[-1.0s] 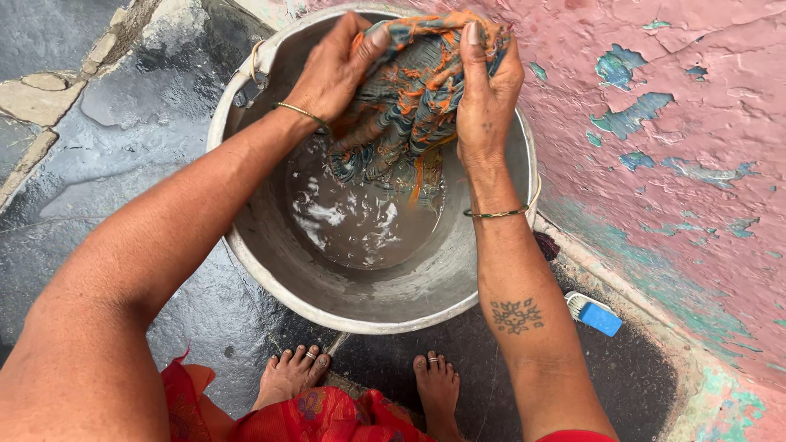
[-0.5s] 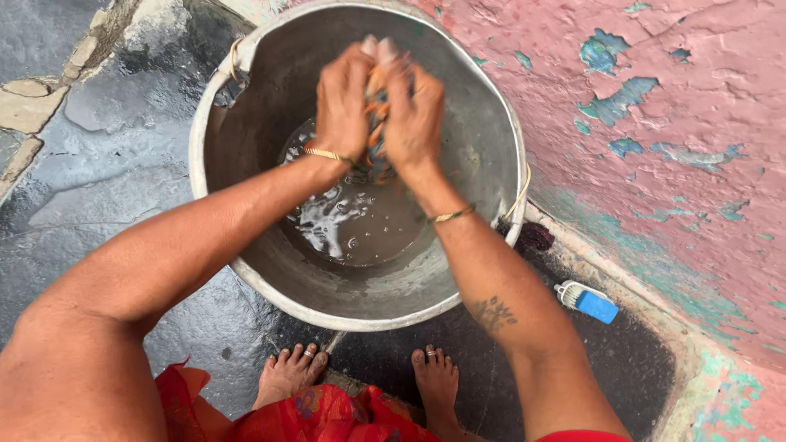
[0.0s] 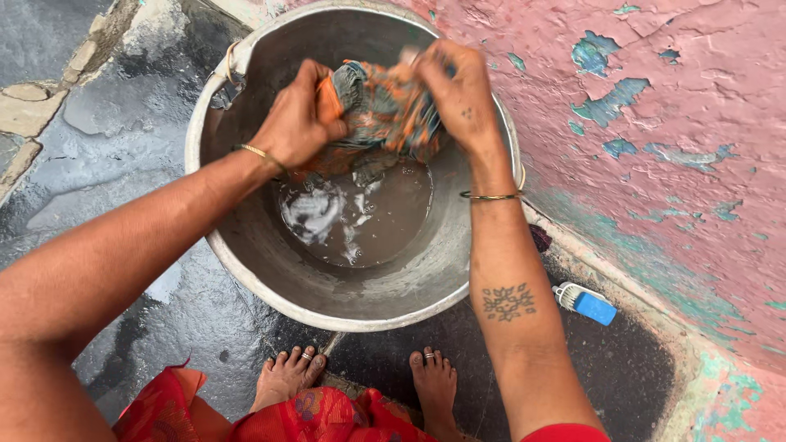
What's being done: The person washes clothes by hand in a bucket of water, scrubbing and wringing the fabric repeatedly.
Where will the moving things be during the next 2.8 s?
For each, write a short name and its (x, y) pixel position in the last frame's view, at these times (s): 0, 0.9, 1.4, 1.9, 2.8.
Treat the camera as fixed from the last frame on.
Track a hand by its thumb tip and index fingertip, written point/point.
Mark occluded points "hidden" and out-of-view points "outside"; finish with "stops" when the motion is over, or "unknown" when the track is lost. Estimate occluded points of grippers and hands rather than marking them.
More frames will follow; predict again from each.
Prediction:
orange and teal patterned cloth: (375, 110) (372, 139) (369, 128) (371, 144) (382, 128)
left hand: (358, 123)/(335, 80) (369, 146)/(351, 103) (326, 73)/(334, 88) (354, 107)/(370, 108) (372, 63)/(365, 64)
right hand: (409, 58)/(410, 73) (377, 110)/(381, 87) (413, 34)/(414, 45) (374, 37)/(390, 62) (384, 65)/(398, 58)

